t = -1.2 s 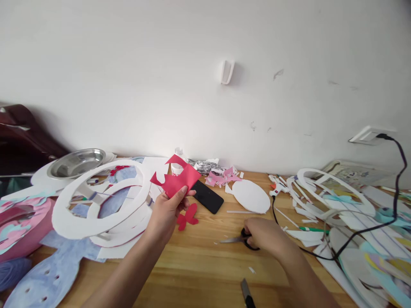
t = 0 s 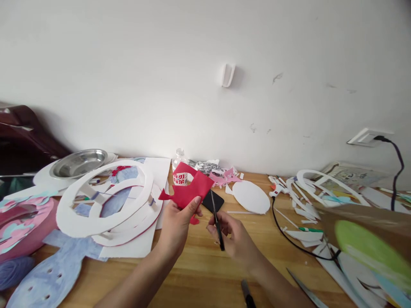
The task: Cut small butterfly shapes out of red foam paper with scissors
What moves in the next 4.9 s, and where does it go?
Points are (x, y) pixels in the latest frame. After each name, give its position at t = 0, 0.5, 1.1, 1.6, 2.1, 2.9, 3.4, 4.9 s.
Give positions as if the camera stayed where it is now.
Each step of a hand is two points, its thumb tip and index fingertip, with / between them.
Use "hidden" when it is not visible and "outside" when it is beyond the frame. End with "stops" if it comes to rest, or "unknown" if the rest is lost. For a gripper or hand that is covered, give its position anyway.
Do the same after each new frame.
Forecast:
red foam sheet: (189, 187) (193, 191) (193, 190) (196, 190) (195, 190) (166, 183) (164, 184) (185, 197)
small black-handled scissors: (216, 222) (209, 229) (211, 227) (212, 225) (213, 224) (188, 215) (185, 220) (204, 241)
brown paper bag with handles: (366, 248) (366, 248) (366, 248) (366, 248) (366, 248) (366, 248) (294, 255) (288, 208)
left hand: (199, 197)/(198, 206) (205, 202)/(202, 208) (203, 201)/(202, 205) (205, 201)/(203, 210) (204, 200)/(202, 209) (183, 188)/(184, 189) (177, 189)/(184, 191) (201, 207)/(202, 204)
right hand: (209, 227)/(211, 228) (201, 231)/(206, 233) (201, 232)/(204, 228) (203, 231)/(206, 230) (205, 232)/(210, 233) outside/(295, 306) outside (242, 267)/(234, 248)

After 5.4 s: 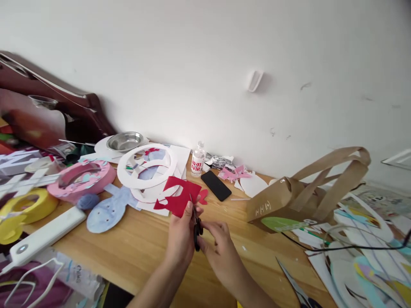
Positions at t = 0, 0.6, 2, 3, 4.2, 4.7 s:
red foam sheet: (179, 196) (173, 235) hidden hidden hidden hidden
small black-handled scissors: (196, 227) (181, 293) outside outside hidden hidden
left hand: (193, 201)/(193, 202) (179, 256)/(179, 259) unknown
right hand: (200, 238)/(197, 227) (169, 295)/(176, 305) unknown

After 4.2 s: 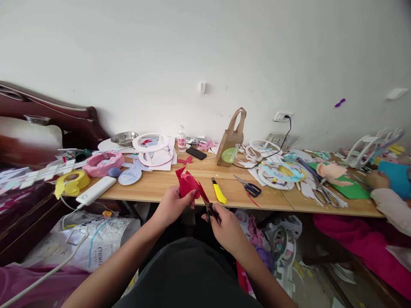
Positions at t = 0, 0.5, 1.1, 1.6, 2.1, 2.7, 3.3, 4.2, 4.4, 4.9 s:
red foam sheet: (189, 185) (193, 182) (197, 180) (202, 183) (210, 184) (212, 193) (213, 196) (213, 213) (215, 210) (217, 194)
small black-handled scissors: (209, 209) (210, 207) (212, 206) (213, 206) (213, 205) (212, 206) (220, 215) (218, 227) (218, 225) (217, 223)
left hand: (198, 190)/(196, 199) (202, 191)/(199, 195) (202, 190)/(199, 195) (201, 185)/(199, 191) (205, 189)/(202, 194) (203, 188)/(198, 196) (206, 189)/(197, 195) (202, 207)/(194, 216) (202, 204)/(191, 217) (208, 201)/(204, 220)
right hand: (210, 216)/(211, 219) (211, 214)/(212, 217) (214, 213)/(214, 217) (214, 212)/(211, 212) (217, 213)/(209, 210) (218, 214)/(211, 213) (220, 215)/(211, 215) (224, 230)/(217, 233) (223, 227)/(215, 232) (214, 230)/(214, 231)

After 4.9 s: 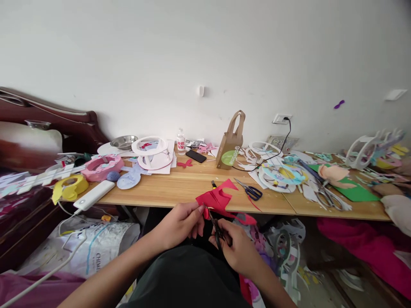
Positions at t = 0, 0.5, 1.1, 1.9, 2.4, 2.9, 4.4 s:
red foam sheet: (216, 199) (218, 210) (208, 196) (216, 206) (214, 220) (212, 223) (208, 237)
small black-handled scissors: (217, 229) (214, 229) (214, 227) (211, 227) (212, 233) (212, 229) (224, 239)
left hand: (206, 208)/(203, 227) (204, 206)/(203, 206) (209, 210)/(207, 214) (205, 208)/(205, 212) (205, 210)/(202, 216) (204, 209)/(203, 213) (205, 210)/(206, 218)
right hand: (214, 237)/(214, 238) (210, 234)/(209, 236) (214, 237)/(216, 241) (213, 236)/(211, 238) (212, 237)/(210, 239) (214, 239)/(210, 240) (222, 237)/(218, 237)

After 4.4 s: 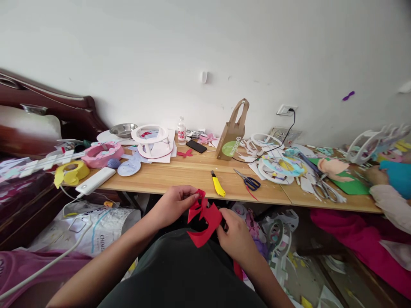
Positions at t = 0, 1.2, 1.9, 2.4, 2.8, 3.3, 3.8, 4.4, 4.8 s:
red foam sheet: (205, 220) (205, 222) (210, 220) (212, 223) (210, 223) (211, 224) (211, 222) (213, 226) (215, 225)
small black-handled scissors: (220, 222) (224, 224) (224, 224) (225, 226) (222, 228) (224, 227) (227, 226) (227, 229) (226, 230)
left hand: (203, 195)/(204, 203) (206, 197)/(203, 203) (207, 194)/(207, 200) (210, 198)/(205, 203) (209, 196)/(206, 200) (206, 198)/(204, 203) (207, 195)/(205, 205) (207, 200)/(204, 209) (205, 202)/(201, 211)
right hand: (219, 221)/(215, 221) (222, 221)/(217, 223) (220, 220)/(217, 223) (218, 221)/(216, 224) (213, 228)/(210, 228) (215, 223)/(211, 225) (220, 223)/(217, 226) (220, 225)/(217, 228) (220, 226)/(216, 229)

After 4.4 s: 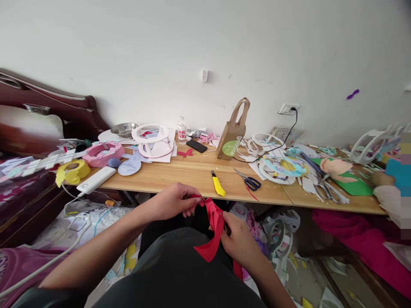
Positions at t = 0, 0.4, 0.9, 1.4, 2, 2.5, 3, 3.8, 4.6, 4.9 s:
red foam sheet: (213, 226) (216, 225) hidden hidden hidden outside outside hidden hidden hidden
small black-handled scissors: (226, 229) (225, 230) (312, 240) (232, 220) (211, 213) (203, 192) (196, 164) (185, 154) (194, 153) (197, 162)
small red foam butterfly: hidden hidden (195, 197) (192, 210) (191, 218) (195, 198) (188, 177) (181, 166) (184, 165) (180, 165)
left hand: (205, 200)/(202, 209) (203, 202)/(199, 211) (197, 196)/(201, 197) (196, 201)/(187, 212) (197, 209)/(187, 219) (199, 190)/(194, 203) (189, 170)/(185, 181) (182, 164)/(182, 169) (186, 162)/(185, 165) (182, 161)/(180, 164)
right hand: (219, 225)/(216, 228) (219, 226)/(215, 229) (317, 233)/(285, 223) (214, 219)/(220, 214) (194, 222)/(205, 209) (206, 206)/(201, 197) (195, 179)/(196, 178) (183, 166)/(186, 167) (191, 162)/(194, 165) (203, 175)/(202, 172)

